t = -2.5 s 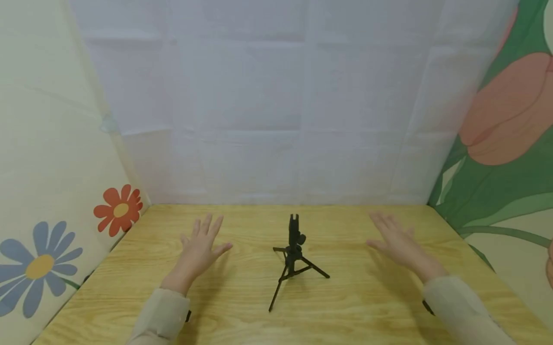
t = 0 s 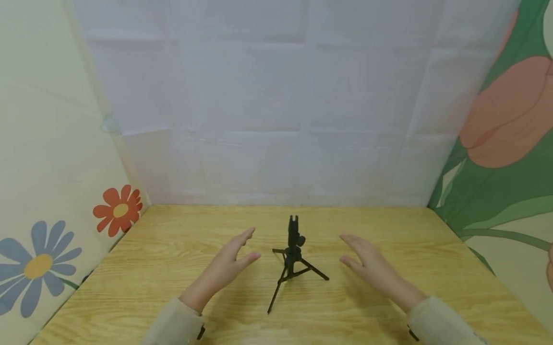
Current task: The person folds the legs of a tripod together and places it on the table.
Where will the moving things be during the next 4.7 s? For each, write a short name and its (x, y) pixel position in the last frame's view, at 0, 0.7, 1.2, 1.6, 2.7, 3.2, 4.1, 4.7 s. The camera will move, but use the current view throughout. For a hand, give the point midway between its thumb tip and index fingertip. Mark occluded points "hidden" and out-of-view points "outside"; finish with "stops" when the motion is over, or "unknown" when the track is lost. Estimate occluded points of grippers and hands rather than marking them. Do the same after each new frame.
left hand: (249, 239) (258, 241) (263, 240) (268, 237) (284, 228) stops
right hand: (331, 246) (324, 250) (317, 253) (311, 256) (300, 261) (297, 265) stops

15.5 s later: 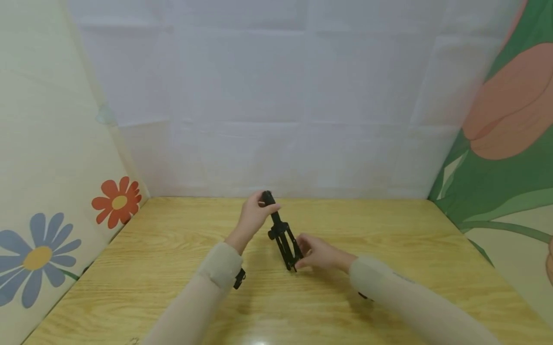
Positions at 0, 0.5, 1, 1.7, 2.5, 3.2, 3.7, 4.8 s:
small black tripod: (280, 230) (282, 231) (280, 233) (282, 233) (283, 234) (283, 234) (287, 233) (296, 241)
left hand: (267, 198) (268, 197) (270, 198) (273, 198) (273, 200) (269, 202) (263, 208) (262, 234)
right hand: (284, 257) (286, 255) (283, 254) (281, 258) (280, 256) (284, 253) (293, 249) (308, 245)

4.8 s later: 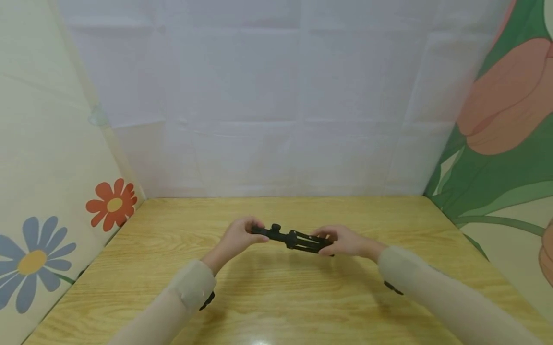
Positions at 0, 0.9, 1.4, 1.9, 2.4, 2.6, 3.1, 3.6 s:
small black tripod: (292, 240) (298, 245) (300, 248) (300, 251) stops
left hand: (258, 234) (263, 247) (265, 251) (266, 254) stops
right hand: (305, 244) (312, 242) (314, 245) (314, 248) (314, 251) stops

